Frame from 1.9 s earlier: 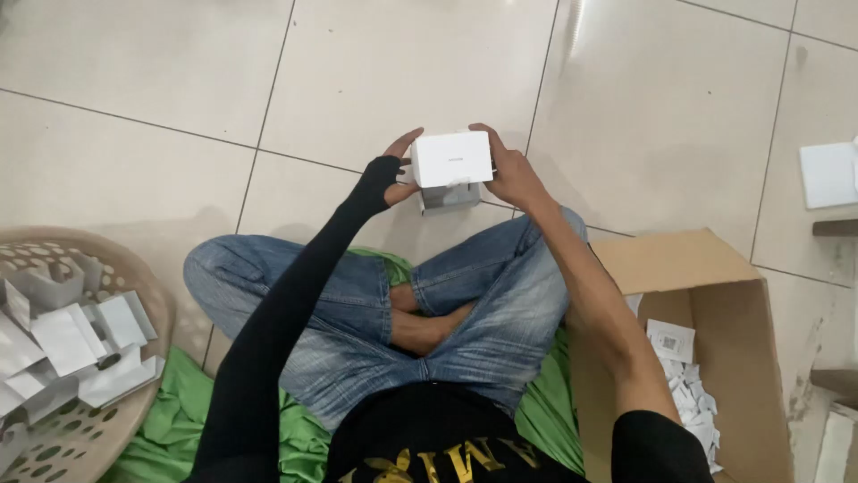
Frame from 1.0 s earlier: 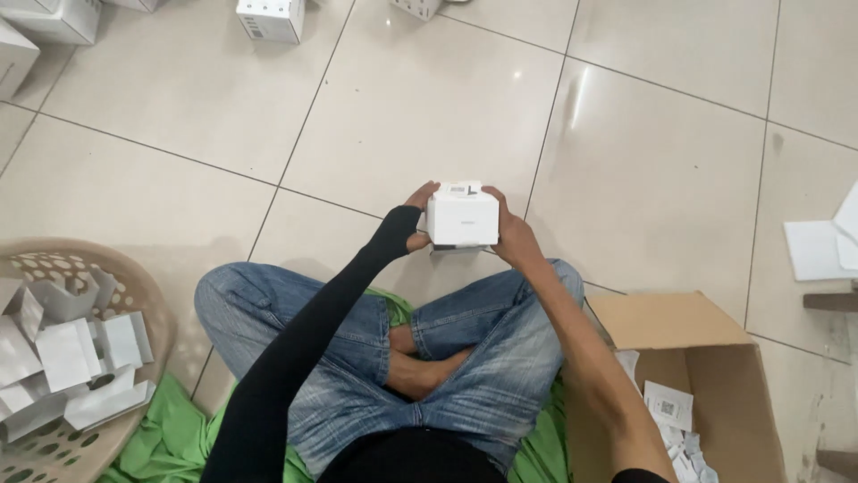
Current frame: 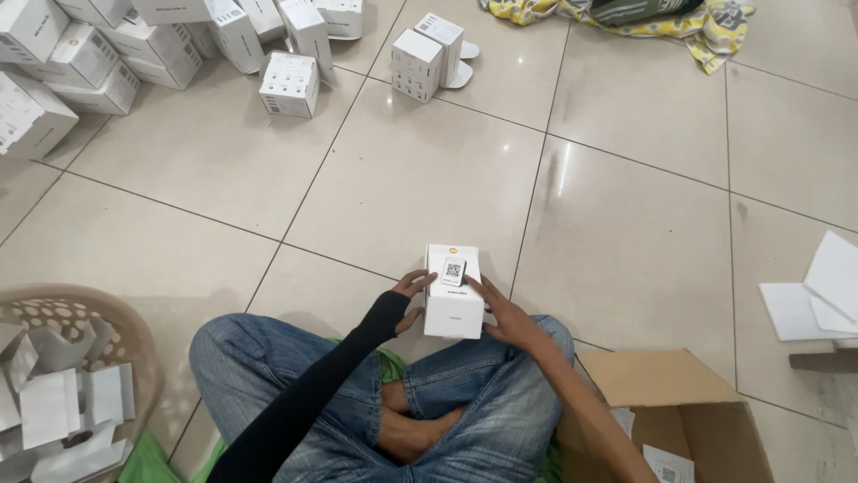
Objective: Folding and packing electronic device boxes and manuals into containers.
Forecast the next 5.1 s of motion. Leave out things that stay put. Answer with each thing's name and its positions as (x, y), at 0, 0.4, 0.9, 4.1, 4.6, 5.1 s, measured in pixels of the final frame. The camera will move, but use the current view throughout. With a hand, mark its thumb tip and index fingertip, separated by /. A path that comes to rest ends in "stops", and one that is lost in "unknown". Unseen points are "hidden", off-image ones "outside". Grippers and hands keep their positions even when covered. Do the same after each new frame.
white device box: (453, 290) (479, 266) (553, 36) hidden hidden hidden
white device box: hidden hidden hidden (271, 27) (332, 238) (332, 238)
white device box: hidden hidden hidden (220, 23) (220, 23) (260, 40)
left hand: (420, 311)/(433, 272) (455, 281)/(460, 236) (390, 311)/(405, 279) (251, 210)/(225, 212) (241, 205)/(213, 211) (234, 198)/(204, 208)
right hand: (480, 327)/(468, 275) (514, 295)/(502, 247) (432, 295)/(424, 272) (269, 25)/(257, 2) unknown

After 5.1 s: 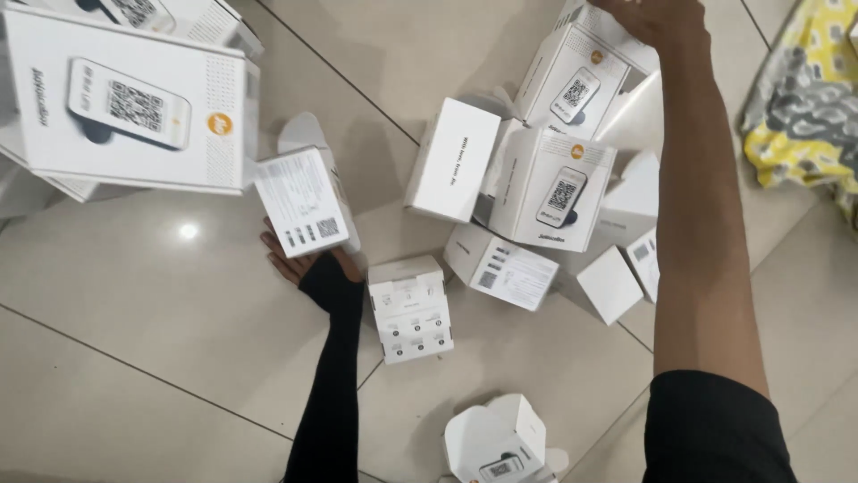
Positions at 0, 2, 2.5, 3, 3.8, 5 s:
white device box: hidden hidden hidden hidden outside (514, 365)
white device box: (576, 83) (464, 314) hidden hidden hidden hidden
white device box: hidden (394, 48) (403, 63) (411, 75) (411, 75) hidden
left hand: (322, 213)/(270, 205) (257, 248)/(231, 219) (259, 253)/(220, 222) (248, 248)/(206, 215) (216, 209)/(216, 183) (443, 343)/(465, 319)

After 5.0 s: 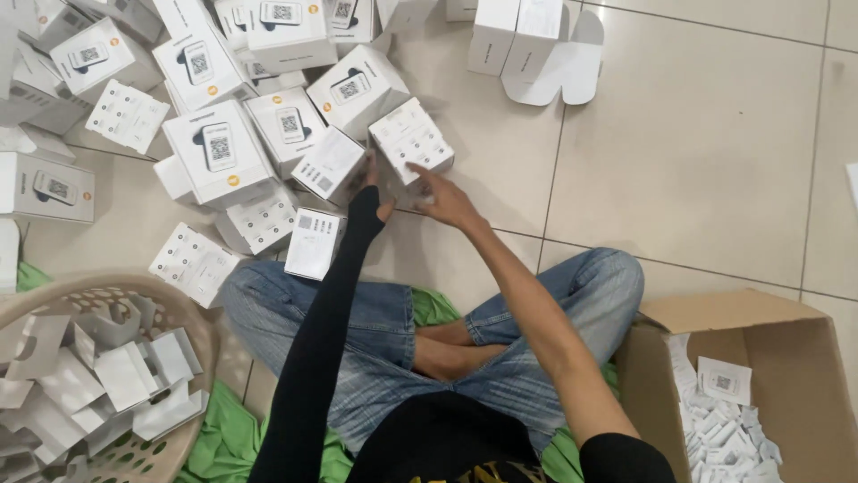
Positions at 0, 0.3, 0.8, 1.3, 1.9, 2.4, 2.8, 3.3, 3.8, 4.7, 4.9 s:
white device box: (412, 140) (396, 148) (448, 234) (439, 280) stops
bunch of white paper manuals: hidden hidden hidden hidden (715, 388) (698, 370) (697, 387) (676, 395) (613, 386) (438, 270) (438, 270)
left hand: (394, 197)/(369, 152) (374, 159)/(358, 149) (409, 267)/(412, 220) (452, 306)/(434, 275) (699, 402)/(729, 379) (706, 382)/(687, 370) (724, 389)/(715, 378) (694, 396)/(693, 379) (624, 384)/(628, 358) (198, 352)/(182, 325) (89, 424)/(42, 424)
right hand: (410, 202)/(408, 162) (431, 151)/(439, 135) (492, 239)/(486, 231) (506, 350)/(509, 319) (729, 478)/(736, 464) (686, 441)/(689, 435) (663, 429)/(675, 421) (738, 442)/(723, 427) (713, 410)/(722, 411) (179, 339)/(169, 332) (86, 390)/(61, 380)

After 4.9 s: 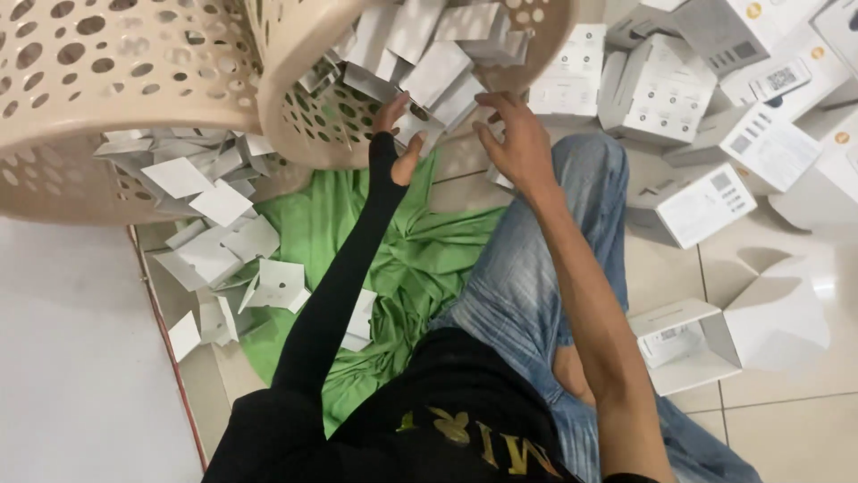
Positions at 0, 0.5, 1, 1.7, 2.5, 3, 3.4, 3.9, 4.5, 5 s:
white device box: (684, 346) (684, 346) (684, 346) (669, 361) (665, 360) (672, 372) stops
white slotted cardboard insert: (418, 127) (375, 131) (528, 222) (689, 373) (671, 369) (665, 379) (660, 387) stops
white slotted cardboard insert: (457, 101) (421, 142) (445, 202) stops
white folded cardboard insert with holes: (357, 319) (357, 319) (357, 319) (357, 319) (357, 319) (357, 319) (357, 319) (438, 342) (616, 405) (688, 393)
left hand: (421, 133)/(405, 94) (396, 152)/(354, 116) (507, 219)/(513, 167) (705, 344)/(734, 340) (705, 352)/(718, 345) (614, 335)/(621, 319) (266, 312)/(252, 290) (365, 323)/(404, 298) (633, 397)/(670, 372) (703, 405)/(766, 390)
right hand: (477, 127)/(477, 99) (439, 150)/(446, 109) (561, 259)/(554, 242) (736, 398)/(752, 395) (717, 388)/(745, 383) (660, 294)/(659, 288) (308, 331)/(295, 299) (432, 384)/(417, 357) outside (705, 452)/(762, 434)

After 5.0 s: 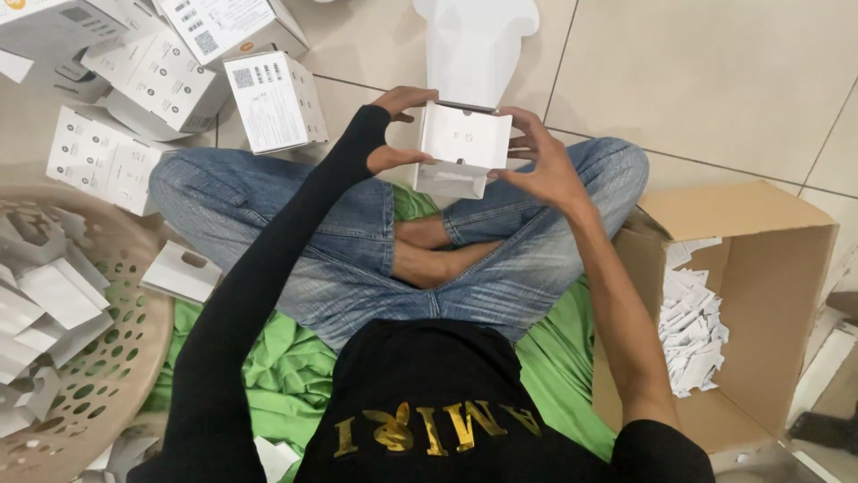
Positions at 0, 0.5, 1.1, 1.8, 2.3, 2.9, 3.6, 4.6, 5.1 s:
white device box: (456, 161) (456, 161) (456, 161) (459, 156) (479, 143) (553, 86) (549, 112) hidden hidden
white folded cardboard insert with holes: (464, 142) (454, 132) (457, 139) (456, 142) (477, 127) (541, 77) hidden hidden hidden
left hand: (431, 162)/(437, 92) (430, 160)/(428, 92) (431, 170)/(438, 108) (436, 167)/(441, 108) (471, 163)/(463, 80) (522, 32)/outside (531, 138)/(575, 45) outside (541, 67)/(561, 8)
right hand: (492, 178)/(501, 111) (489, 172)/(495, 107) (490, 183)/(496, 122) (493, 184)/(506, 124) (511, 154)/(545, 90) (617, 72)/(640, 39) (593, 139)/(618, 85) outside (617, 32)/(619, 45)

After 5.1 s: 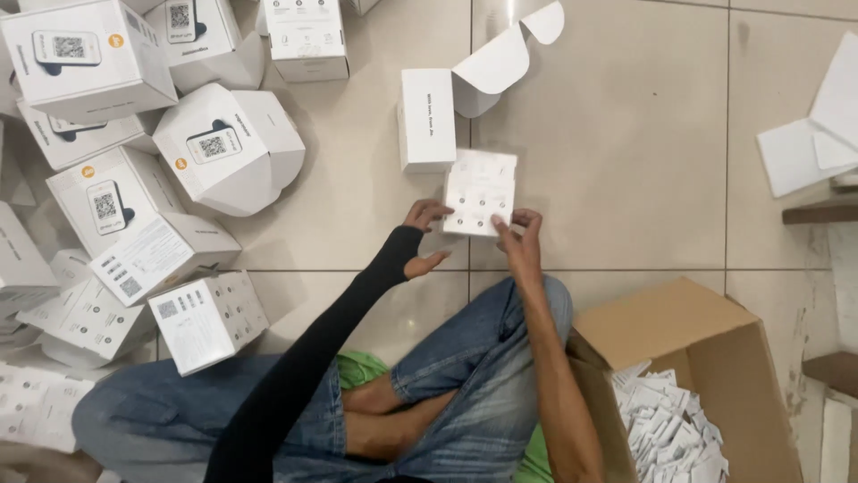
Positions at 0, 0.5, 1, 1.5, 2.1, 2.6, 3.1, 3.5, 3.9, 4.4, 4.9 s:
white device box: (480, 192) (366, 297) (366, 333) (370, 353) (373, 337) (339, 361) stops
white Jio manual: hidden hidden hidden hidden hidden hidden (635, 414) (634, 403) (657, 440) (619, 413) (550, 410)
white Jio manual: hidden hidden hidden hidden hidden hidden (652, 478) (652, 478) (652, 478) (652, 478) (638, 453)
left hand: (448, 258)/(452, 211) (362, 336)/(330, 292) (358, 382)/(346, 347) (362, 363)/(359, 332) (322, 292)/(320, 264) (513, 385)/(543, 363) (615, 396)/(650, 386) (612, 393)/(647, 385) (623, 407)/(619, 396) (579, 389)/(583, 372) (516, 380)/(520, 362)
right hand: (512, 212)/(523, 210) (403, 329)/(412, 292) (418, 313)/(417, 305) (401, 326)/(406, 296) (413, 328)/(412, 298) (563, 440)/(564, 425) (581, 373)/(624, 351) (587, 371)/(612, 350) (632, 448)/(649, 455) (573, 432)/(588, 405) (603, 435)/(613, 420)

